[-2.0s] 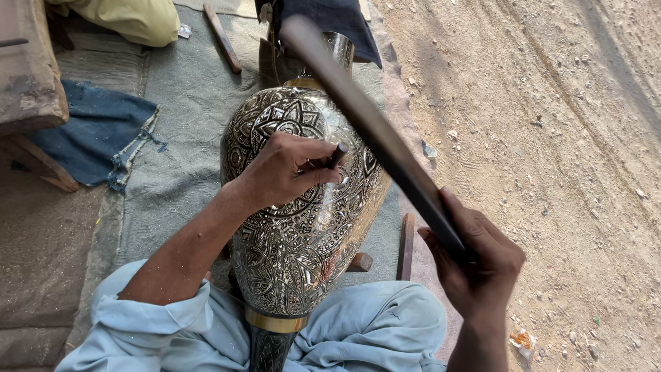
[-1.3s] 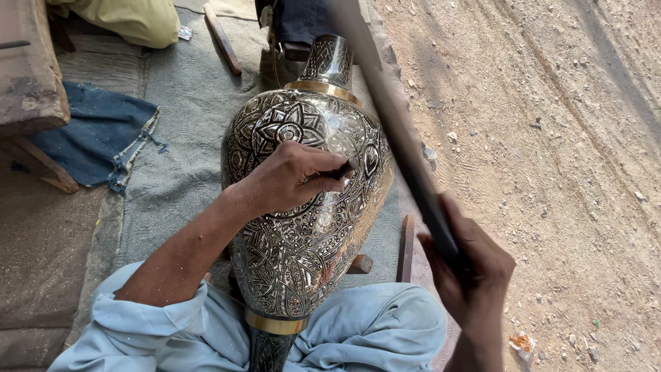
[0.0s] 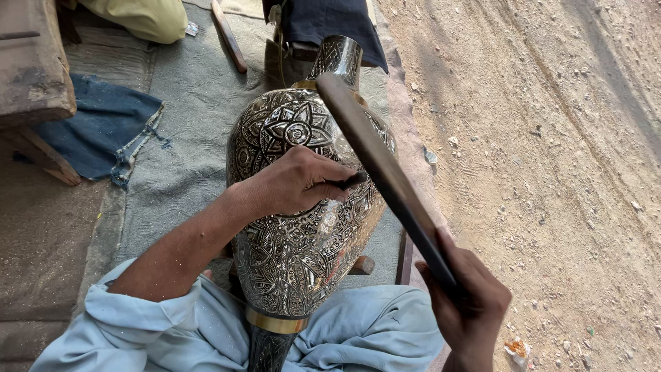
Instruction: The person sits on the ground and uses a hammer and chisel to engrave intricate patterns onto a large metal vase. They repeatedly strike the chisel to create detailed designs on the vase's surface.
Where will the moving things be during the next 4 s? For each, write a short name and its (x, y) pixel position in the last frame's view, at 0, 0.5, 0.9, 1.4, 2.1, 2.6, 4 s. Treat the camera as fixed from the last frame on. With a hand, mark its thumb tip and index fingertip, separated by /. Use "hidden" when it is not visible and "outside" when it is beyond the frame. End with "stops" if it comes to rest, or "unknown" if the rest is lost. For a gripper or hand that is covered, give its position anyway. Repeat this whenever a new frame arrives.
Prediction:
long dark wooden mallet stick: (393, 184) (426, 171) (422, 177) (394, 214) (414, 205) (398, 199) (360, 118)
small metal chisel: (351, 182) (343, 183) (343, 188) (350, 193) (349, 202) (297, 127) (327, 143)
left hand: (346, 196)/(358, 184) (344, 202)/(352, 183) (344, 208)/(356, 188) (344, 212)/(356, 195) (341, 217)/(357, 199) (309, 139)/(308, 131) (334, 160)/(335, 142)
right hand: (413, 265)/(438, 230) (420, 270)/(456, 241) (416, 275)/(452, 246) (402, 296)/(427, 263) (403, 288)/(437, 265) (388, 273)/(415, 240) (418, 206)/(427, 160)

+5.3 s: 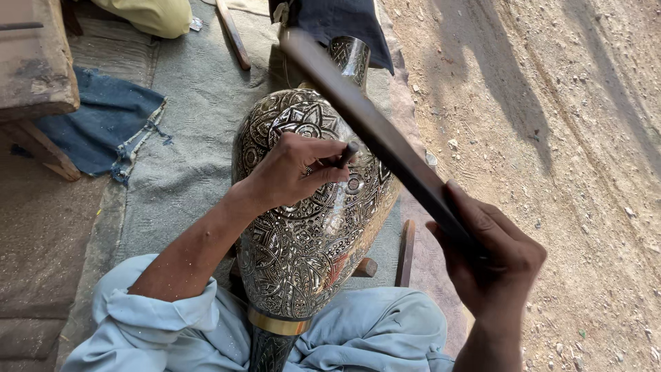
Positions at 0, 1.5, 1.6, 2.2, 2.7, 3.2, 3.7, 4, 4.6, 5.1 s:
long dark wooden mallet stick: (384, 143) (394, 143) (377, 165) (416, 177) (388, 148) (371, 135) (303, 117) (384, 143) (383, 144) (324, 137)
small metal chisel: (346, 156) (346, 171) (347, 171) (280, 133) (294, 156) (291, 158) (293, 158) (293, 164) stops
left hand: (350, 176)/(351, 162) (346, 190)/(357, 171) (347, 190)/(358, 170) (294, 139)/(294, 138) (305, 163)/(304, 150) (307, 165)/(302, 160) (307, 166)/(308, 162) (308, 169)/(304, 164) (306, 170)/(307, 168) (307, 176)/(305, 167)
right hand: (428, 226)/(452, 185) (426, 238)/(456, 198) (423, 248)/(439, 207) (393, 247)/(409, 220) (416, 184)/(425, 175) (405, 128)/(405, 143) (346, 152)/(335, 133) (432, 144)/(430, 153) (428, 143)/(426, 153) (379, 154)/(355, 141)

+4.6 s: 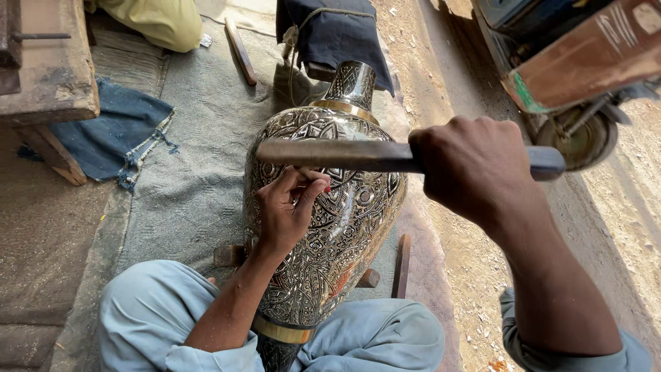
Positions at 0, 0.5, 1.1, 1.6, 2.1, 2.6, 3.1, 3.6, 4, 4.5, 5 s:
long dark wooden mallet stick: (398, 157) (349, 149) (347, 153) (401, 170) (371, 176) (405, 183) (423, 166) (365, 121) (335, 118) (398, 145) (344, 117)
small metal chisel: (312, 176) (308, 177) (307, 183) (311, 188) (301, 186) (289, 184) (299, 158) (299, 158) (296, 159) (300, 160) (293, 164)
left hand: (322, 179)/(322, 176) (323, 184)/(321, 176) (322, 188)/(322, 181) (327, 191)/(324, 184) (325, 194)/(321, 184) (306, 183)/(305, 182) (310, 167)/(311, 156) (313, 167)/(310, 161) (310, 170)/(307, 160) (313, 172)/(310, 168) (309, 173)/(309, 167)
right hand: (441, 159)/(438, 168) (401, 168)/(378, 154) (416, 164)/(400, 168) (442, 171)/(441, 184) (431, 178)/(418, 184) (455, 187)/(449, 192) (434, 179)/(445, 183) (404, 151)/(400, 136) (380, 149)/(372, 141) (432, 157)/(428, 157) (397, 152)/(395, 143)

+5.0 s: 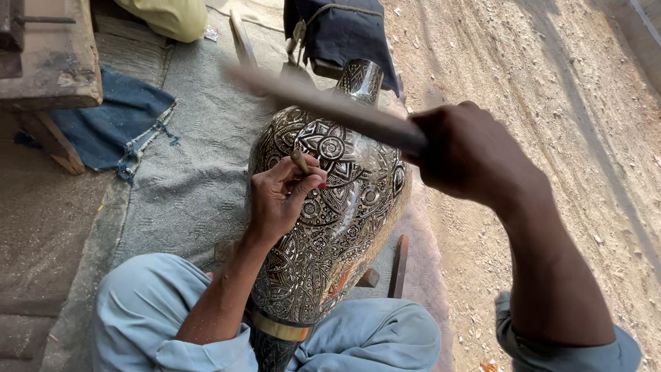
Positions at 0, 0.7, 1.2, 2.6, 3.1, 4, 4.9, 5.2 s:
long dark wooden mallet stick: (356, 119) (345, 147) (396, 155) (318, 172) (399, 173) (383, 183) (357, 189) (367, 210)
left hand: (318, 174)/(318, 167) (318, 179)/(317, 175) (319, 182)/(318, 174) (318, 190)/(316, 182) (319, 189)/(319, 185) (324, 201)/(319, 194) (326, 213)/(321, 208) (316, 224)/(317, 221)
right hand: (409, 157)/(407, 147) (400, 162)/(384, 154) (435, 163)/(425, 167) (388, 186)/(358, 176) (411, 170)/(405, 169) (426, 183)/(415, 185) (417, 183)/(410, 192) (412, 203)/(416, 184)

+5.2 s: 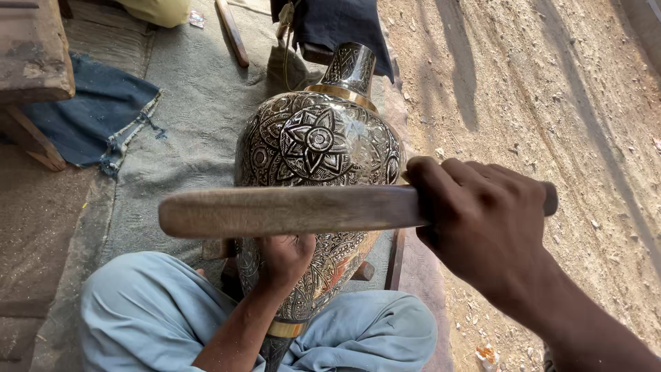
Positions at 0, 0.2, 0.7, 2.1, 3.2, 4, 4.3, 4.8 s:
long dark wooden mallet stick: (362, 207) (334, 219) (400, 196) (489, 274) (429, 261) (409, 244) (446, 270) (424, 269)
small metal chisel: hidden hidden hidden (245, 147) (401, 216) (400, 223) (394, 226) (393, 226)
left hand: (310, 220)/(311, 217) (325, 222)/(313, 201) (316, 213)/(308, 203) (265, 153)/(259, 141) (385, 230)/(398, 217) (380, 232)/(388, 224) (378, 234)/(388, 230) (375, 234)/(387, 230)
right hand: (408, 198)/(411, 179) (409, 212)/(412, 188) (440, 189)/(436, 199) (417, 247)/(431, 246) (396, 294)/(404, 295) (392, 289)/(398, 289) stops

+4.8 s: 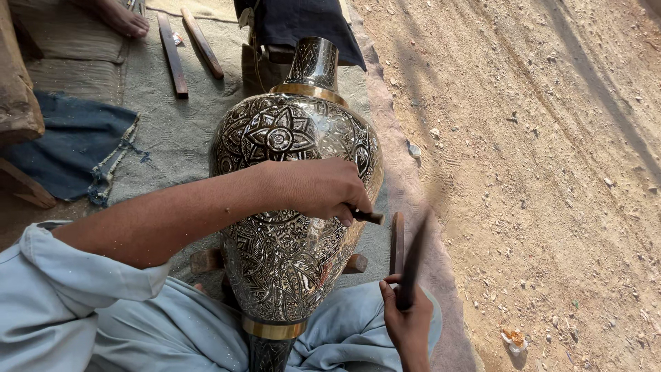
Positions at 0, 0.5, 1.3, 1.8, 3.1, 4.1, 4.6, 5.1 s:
long dark wooden mallet stick: (416, 253) (398, 236) (389, 240) (452, 277) (446, 143) (443, 167) (471, 251) (497, 283)
small metal chisel: (367, 216) (363, 219) (357, 223) (351, 223) hidden hidden (96, 289) (132, 274)
left hand: (349, 226)/(361, 221) (344, 229)/(360, 223) (340, 231)/(353, 227) (336, 232)/(351, 228) (239, 165)/(258, 177) (218, 174)/(226, 204) (130, 268)/(106, 256) (151, 298)/(125, 261)
right hand: (384, 282)/(390, 280) (382, 282)/(388, 278) (383, 282)/(392, 282) (387, 280)/(396, 281) (394, 165)/(390, 177) (378, 178)/(373, 184) (418, 271)/(420, 278) (417, 287)/(422, 292)

